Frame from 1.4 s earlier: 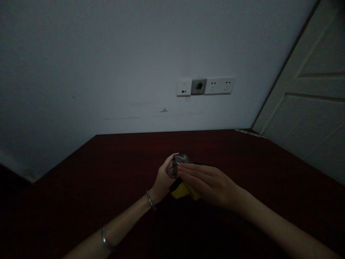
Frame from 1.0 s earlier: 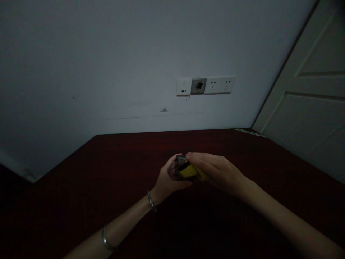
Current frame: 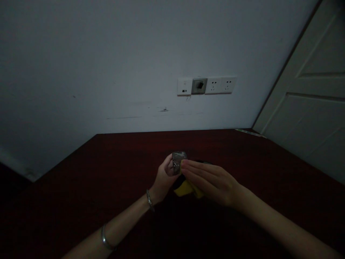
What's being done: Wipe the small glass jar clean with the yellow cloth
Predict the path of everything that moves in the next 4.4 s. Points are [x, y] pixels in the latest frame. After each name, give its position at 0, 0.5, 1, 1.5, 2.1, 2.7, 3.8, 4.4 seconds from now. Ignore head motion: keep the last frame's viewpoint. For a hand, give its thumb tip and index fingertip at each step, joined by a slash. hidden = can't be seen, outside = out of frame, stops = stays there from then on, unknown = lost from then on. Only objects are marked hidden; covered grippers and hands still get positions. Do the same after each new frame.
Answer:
small faceted glass jar: [178, 163] [180, 166] [181, 169] [184, 169] [185, 169] [185, 168] [182, 169] [181, 169]
yellow cloth: [187, 189] [189, 180] [193, 177] [199, 162] [193, 161] [195, 160] [198, 163] [198, 163]
left hand: [188, 174]/[181, 156] [192, 186]/[183, 156] [195, 195]/[186, 158] [193, 186]/[186, 160] [189, 175]/[187, 162] [193, 195]/[180, 152] [191, 186]/[179, 155] [192, 186]/[178, 154]
right hand: [198, 183]/[183, 173] [197, 177]/[184, 168] [198, 175]/[186, 166] [193, 166]/[188, 151] [184, 187]/[186, 145] [183, 180]/[190, 142] [199, 170]/[184, 153] [199, 170]/[184, 152]

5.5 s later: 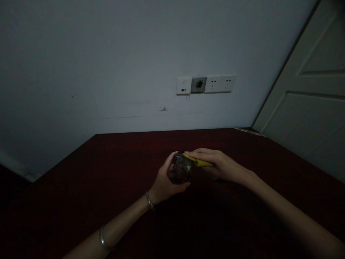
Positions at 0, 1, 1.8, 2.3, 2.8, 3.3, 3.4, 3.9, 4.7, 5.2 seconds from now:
small faceted glass jar: [181, 168] [182, 173] [186, 179] [187, 179] [187, 177] [181, 165] [181, 166] [178, 164] [179, 167] [180, 163]
left hand: [191, 185]/[179, 152] [192, 191]/[180, 155] [196, 197]/[185, 159] [196, 198]/[186, 159] [195, 194]/[185, 158] [190, 184]/[178, 151] [190, 185]/[178, 151] [188, 182]/[176, 150] [189, 184]/[176, 150] [189, 179]/[176, 149]
right hand: [200, 166]/[185, 154] [212, 163]/[184, 159] [214, 166]/[185, 163] [206, 166]/[184, 163] [204, 167]/[183, 164] [212, 170]/[180, 167] [211, 168]/[181, 165] [208, 168]/[180, 162] [208, 164]/[182, 155] [207, 163]/[182, 151]

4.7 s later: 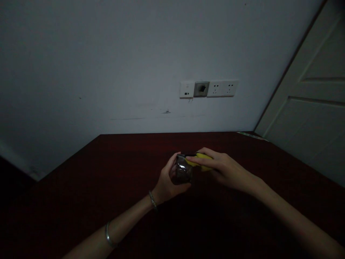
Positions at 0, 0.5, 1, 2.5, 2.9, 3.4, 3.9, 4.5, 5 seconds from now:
small faceted glass jar: [183, 170] [183, 165] [178, 171] [184, 175] [186, 178] [183, 165] [184, 179] [185, 180] [183, 168]
yellow cloth: [201, 160] [200, 159] [197, 169] [200, 156] [189, 162] [182, 182] [187, 172] [190, 172] [190, 186]
left hand: [192, 186]/[180, 153] [193, 181]/[180, 152] [188, 183]/[177, 157] [189, 191]/[181, 162] [191, 192]/[184, 163] [188, 185]/[183, 161] stops
right hand: [210, 167]/[186, 159] [209, 166]/[186, 154] [205, 176]/[181, 173] [205, 162]/[191, 145] [198, 163]/[185, 155] [190, 179]/[176, 175] [196, 170]/[180, 165] [201, 169]/[183, 163] [197, 180]/[179, 179]

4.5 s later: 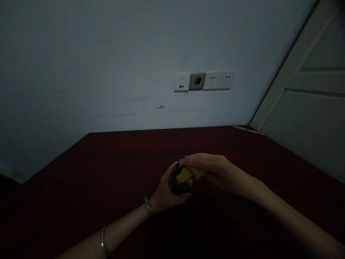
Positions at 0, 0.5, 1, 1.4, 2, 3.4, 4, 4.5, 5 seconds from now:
small faceted glass jar: [183, 183] [181, 168] [177, 173] [177, 170] [181, 166] [177, 168] [178, 168] [180, 173] [184, 170]
yellow cloth: [190, 174] [191, 193] [193, 180] [190, 176] [185, 191] [189, 179] [188, 175] [204, 160] [199, 165]
left hand: [190, 196]/[181, 162] [190, 188]/[180, 160] [188, 192]/[177, 160] [188, 188]/[178, 159] [190, 189]/[182, 161] [187, 186]/[177, 158] [189, 187]/[177, 158] [189, 190]/[175, 159] [195, 190]/[184, 157]
right hand: [202, 170]/[182, 164] [199, 184]/[177, 186] [199, 176]/[183, 174] [201, 172]/[182, 167] [192, 184]/[175, 183] [199, 175]/[181, 167] [200, 175]/[182, 166] [201, 152]/[195, 144] [199, 178]/[186, 144]

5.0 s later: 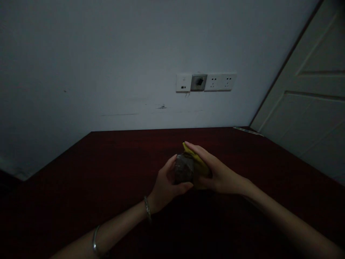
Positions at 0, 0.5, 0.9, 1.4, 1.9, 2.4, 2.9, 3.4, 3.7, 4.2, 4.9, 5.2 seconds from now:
small faceted glass jar: [184, 168] [186, 168] [191, 163] [184, 168] [182, 171] [181, 172] [180, 171] [177, 171] [182, 173] [182, 173] [180, 171] [178, 169]
yellow cloth: [198, 164] [191, 151] [201, 161] [196, 170] [198, 167] [206, 158] [199, 170] [197, 189] [205, 161] [200, 171] [201, 168] [201, 172]
left hand: [194, 187]/[184, 157] [197, 185]/[188, 160] [188, 186]/[185, 153] [192, 196]/[180, 150] [193, 192]/[179, 153] [191, 190]/[178, 156] [190, 187]/[176, 155] [189, 189]/[176, 156] [190, 189]/[179, 158] [193, 190]/[179, 155] [191, 187]/[177, 154] [188, 184]/[175, 152]
right hand: [198, 176]/[186, 144] [187, 190]/[182, 150] [186, 181]/[189, 148] [180, 187]/[184, 153] [191, 195]/[184, 148] [200, 155]/[196, 136] [196, 171]/[186, 156] [204, 188]/[182, 181] [204, 160]/[193, 150] [200, 176]/[188, 161] [195, 163]/[189, 154] [196, 167]/[189, 158]

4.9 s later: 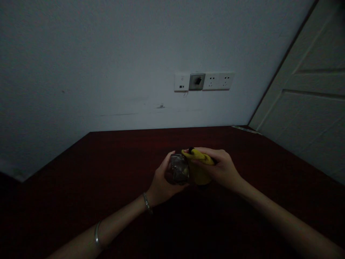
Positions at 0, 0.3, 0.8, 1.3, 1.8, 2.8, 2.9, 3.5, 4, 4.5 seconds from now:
small faceted glass jar: [178, 168] [176, 167] [182, 175] [180, 176] [178, 179] [175, 172] [174, 171] [177, 170] [174, 157] [175, 168]
yellow cloth: [198, 165] [198, 169] [198, 166] [193, 187] [193, 179] [190, 177] [189, 179] [194, 164] [181, 194] [189, 178]
left hand: [189, 184]/[175, 152] [187, 181]/[173, 150] [189, 189]/[182, 157] [189, 193]/[185, 161] [189, 190]/[187, 161] [196, 191]/[181, 156] [196, 188]/[181, 156] [191, 187]/[177, 154] [182, 170]/[172, 148] [192, 189]/[180, 154]
right hand: [193, 161]/[187, 152] [194, 164]/[187, 156] [203, 165]/[185, 158] [203, 185]/[181, 182] [203, 176]/[181, 174] [195, 173]/[178, 168] [194, 175]/[178, 167] [200, 163]/[184, 154] [189, 187]/[174, 181] [196, 173]/[181, 167]

